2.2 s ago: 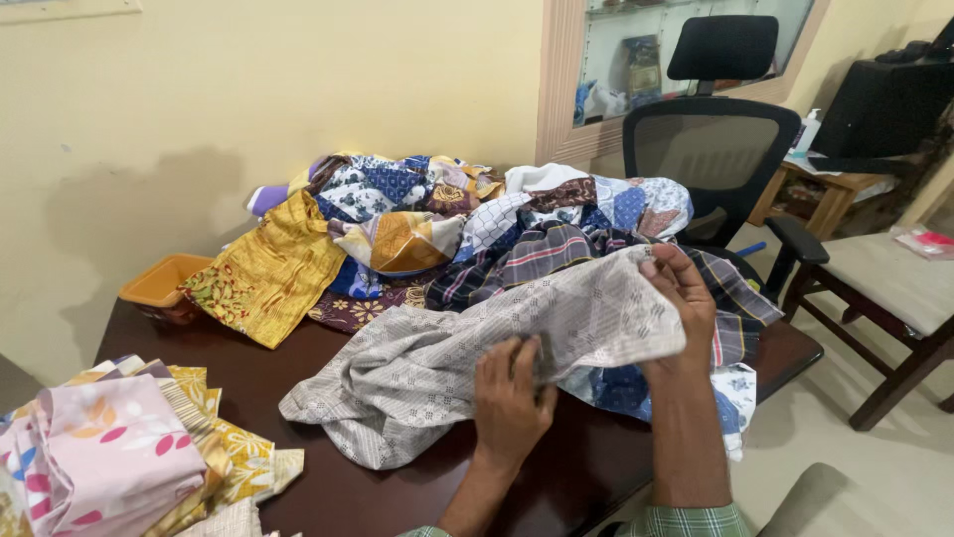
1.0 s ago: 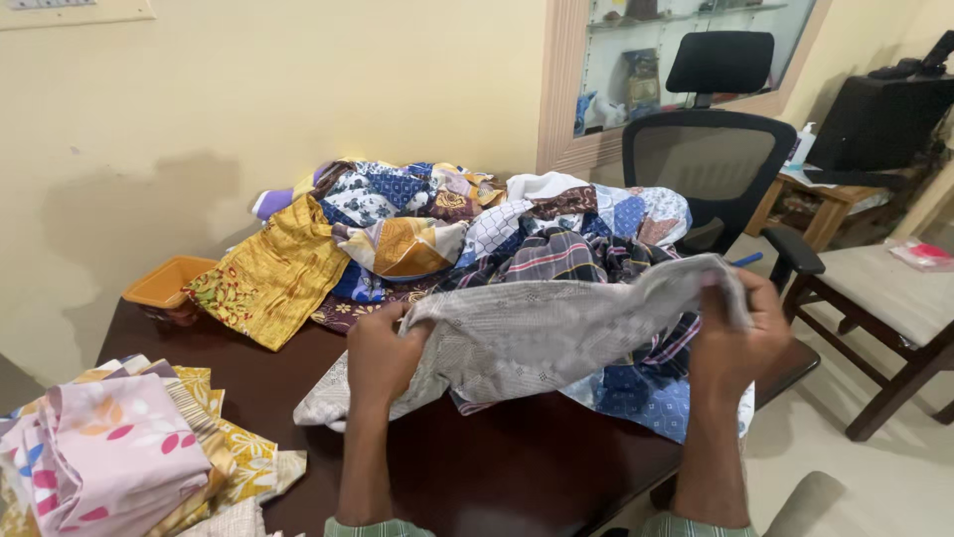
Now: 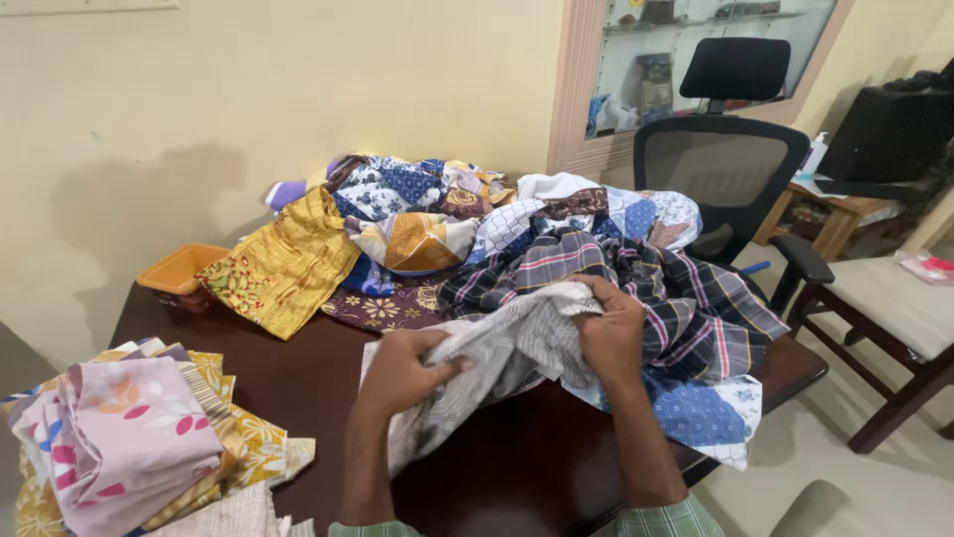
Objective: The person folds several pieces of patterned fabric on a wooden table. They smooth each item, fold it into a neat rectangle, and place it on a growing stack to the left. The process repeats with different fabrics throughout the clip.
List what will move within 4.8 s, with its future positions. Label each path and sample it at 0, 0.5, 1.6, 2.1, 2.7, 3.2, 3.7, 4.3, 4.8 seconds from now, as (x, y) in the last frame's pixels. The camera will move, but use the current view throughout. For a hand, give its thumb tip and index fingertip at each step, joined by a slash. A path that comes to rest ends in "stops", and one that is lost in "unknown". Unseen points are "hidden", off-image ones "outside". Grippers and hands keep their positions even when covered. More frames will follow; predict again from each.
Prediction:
light grey patterned cloth: (492, 355) (487, 352) (491, 337) (491, 341) (499, 386) (504, 381) (487, 345) (452, 389) (456, 317)
left hand: (466, 364)/(462, 344) (397, 365)/(388, 369) (471, 364)/(483, 372) (468, 370)/(490, 375) (460, 330)/(470, 341) (398, 327)/(408, 324) (306, 328)/(305, 316) (216, 315)/(274, 268) (274, 229)/(294, 194)
right hand: (560, 303)/(559, 281) (561, 285)/(565, 267) (496, 385)/(491, 362) (503, 381)/(502, 361) (570, 390)/(550, 373) (618, 327)/(608, 324) (624, 264)/(628, 256) (662, 242)/(642, 240) (575, 194)/(564, 176)

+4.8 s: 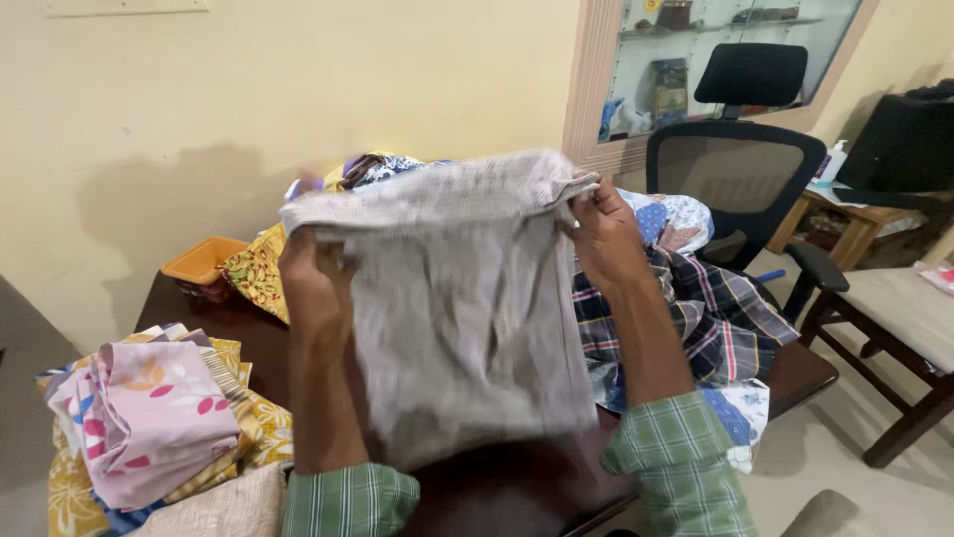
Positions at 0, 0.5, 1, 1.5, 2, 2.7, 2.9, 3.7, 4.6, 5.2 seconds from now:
light grey patterned cloth: (462, 306) (455, 366) (451, 387) (447, 364) (455, 367) (469, 367) (490, 387) (493, 348) (456, 365) (428, 351)
left hand: (295, 218)/(314, 187) (293, 402)/(314, 377) (312, 372)/(314, 380) (324, 292)/(315, 306) (390, 402)/(359, 414) (322, 320)/(309, 303) (368, 354)/(367, 375) (422, 360)/(422, 350) (348, 388)/(350, 364) (392, 346)/(412, 344)
right hand: (577, 192)/(567, 175) (606, 373)/(597, 380) (579, 344)/(575, 355) (526, 306)/(539, 268) (535, 381)/(567, 381) (574, 290)/(561, 297) (575, 277)/(561, 285) (589, 261)/(578, 268) (532, 368)/(533, 368) (432, 383)/(417, 357)

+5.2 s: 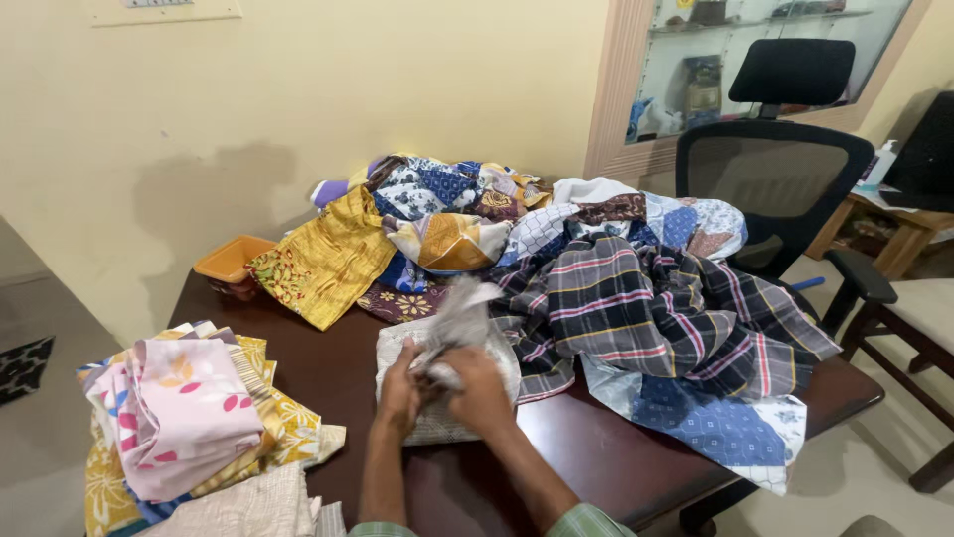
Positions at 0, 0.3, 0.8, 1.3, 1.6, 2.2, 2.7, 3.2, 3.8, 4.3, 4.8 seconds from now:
light grey patterned cloth: (452, 355) (427, 354) (425, 376) (448, 392) (446, 392) (440, 367) (439, 362) (437, 372) (446, 340) (457, 385) (451, 379)
left hand: (415, 349)/(435, 346) (402, 361)/(393, 356) (406, 382)/(375, 383) (381, 406)/(391, 351) (400, 433)/(423, 374) (410, 379)/(399, 374) (409, 375)/(398, 389) (412, 376)/(377, 395) (399, 352)/(395, 337) (460, 381)/(413, 349) (434, 362)/(427, 358)
right hand: (455, 387)/(440, 361) (416, 417)/(410, 392) (463, 385)/(481, 372) (530, 390)/(498, 350) (500, 389)/(468, 361) (478, 361)/(494, 375) (478, 353)/(492, 331) (416, 423)/(434, 362) (476, 364)/(482, 338) (471, 378)/(468, 372) (465, 381)/(480, 358)

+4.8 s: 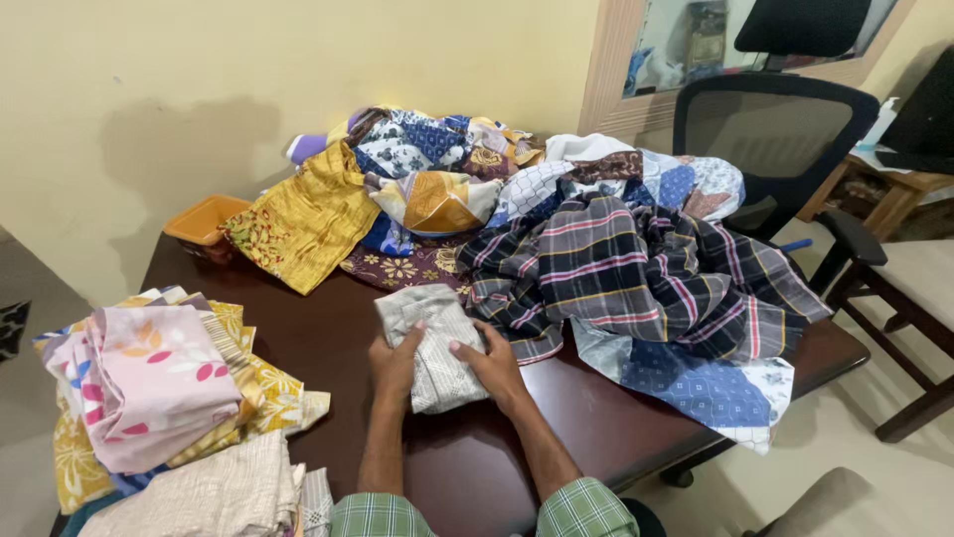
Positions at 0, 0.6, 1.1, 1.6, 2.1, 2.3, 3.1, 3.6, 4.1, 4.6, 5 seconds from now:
light grey patterned cloth: (435, 348) (352, 335) outside outside outside stops
left hand: (420, 327)/(413, 322) (371, 334)/(319, 337) (182, 477)/outside (111, 524)/outside (379, 336)/(370, 316) (446, 328)/(438, 306) (506, 356)/(486, 322) (508, 350)/(491, 326) (512, 349)/(496, 322) (513, 350)/(496, 326) (501, 337)/(490, 326)
right hand: (452, 346)/(468, 322) (427, 346)/(417, 326) (259, 437)/(266, 366) (234, 466)/(237, 420) (435, 325)/(437, 312) (500, 320)/(506, 306) (510, 315)/(527, 289) (582, 355)/(610, 338) (580, 349)/(590, 347) (553, 307)/(569, 287) (525, 306)/(538, 265)

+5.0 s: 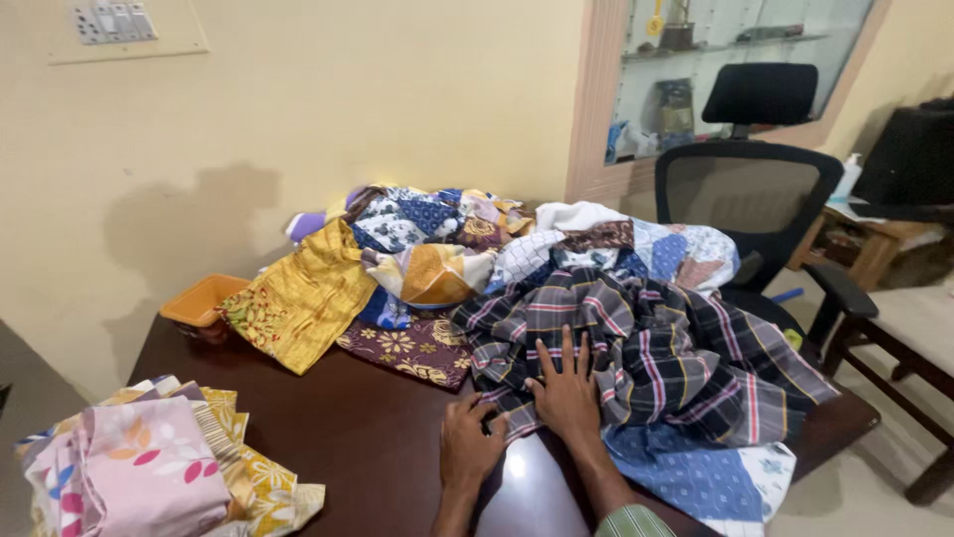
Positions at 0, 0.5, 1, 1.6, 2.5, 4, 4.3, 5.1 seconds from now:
orange, blue and cream geometric cloth: (431, 273) (431, 273) (431, 273) (418, 308) (483, 390) (468, 440) (473, 434) (495, 407)
dark plaid cloth: (629, 355) (627, 347) (652, 356) stops
left hand: (503, 417)/(491, 405) (446, 351)/(437, 335) (440, 319)/(437, 295) (430, 329)/(423, 333) (396, 380)/(443, 379) (429, 379)/(431, 376) (418, 374)/(422, 366) (409, 382)/(405, 370)
right hand: (527, 381)/(538, 338) (533, 377)/(539, 334) (502, 372)/(505, 348) (506, 369)/(511, 350) (573, 405)/(524, 374) (524, 398)/(527, 385) (514, 401)/(516, 386) (554, 302)/(528, 310)

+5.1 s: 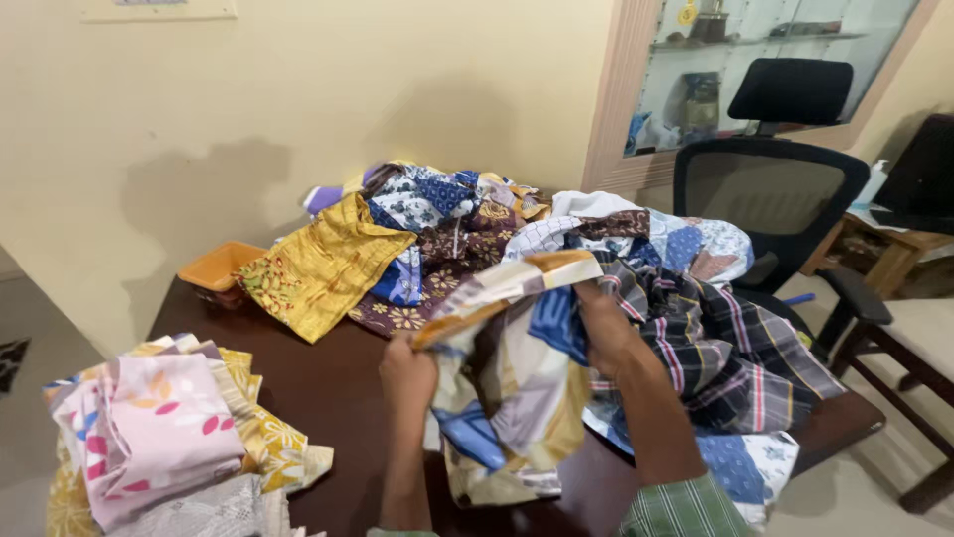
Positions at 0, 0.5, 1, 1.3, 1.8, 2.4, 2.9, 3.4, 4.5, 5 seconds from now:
orange, blue and cream geometric cloth: (507, 373) (475, 400) (470, 353) (493, 342) (470, 291) (469, 351) (474, 353) (439, 369) (454, 362) (461, 347)
left hand: (428, 342)/(424, 331) (438, 334)/(431, 311) (356, 334)/(336, 315) (325, 363)/(317, 332) (374, 314)/(358, 287) (350, 423)/(354, 404) (294, 384)/(307, 370) (434, 398)/(432, 386) (397, 390)/(369, 382) (447, 414)/(481, 372)
right hand: (569, 273)/(544, 280) (501, 415)/(489, 353) (572, 311)/(578, 293) (637, 271)/(657, 262) (589, 282)/(592, 251) (630, 349)/(644, 347) (669, 344)/(666, 327) (548, 379)/(550, 356) (562, 378)/(564, 369) (495, 402)/(496, 395)

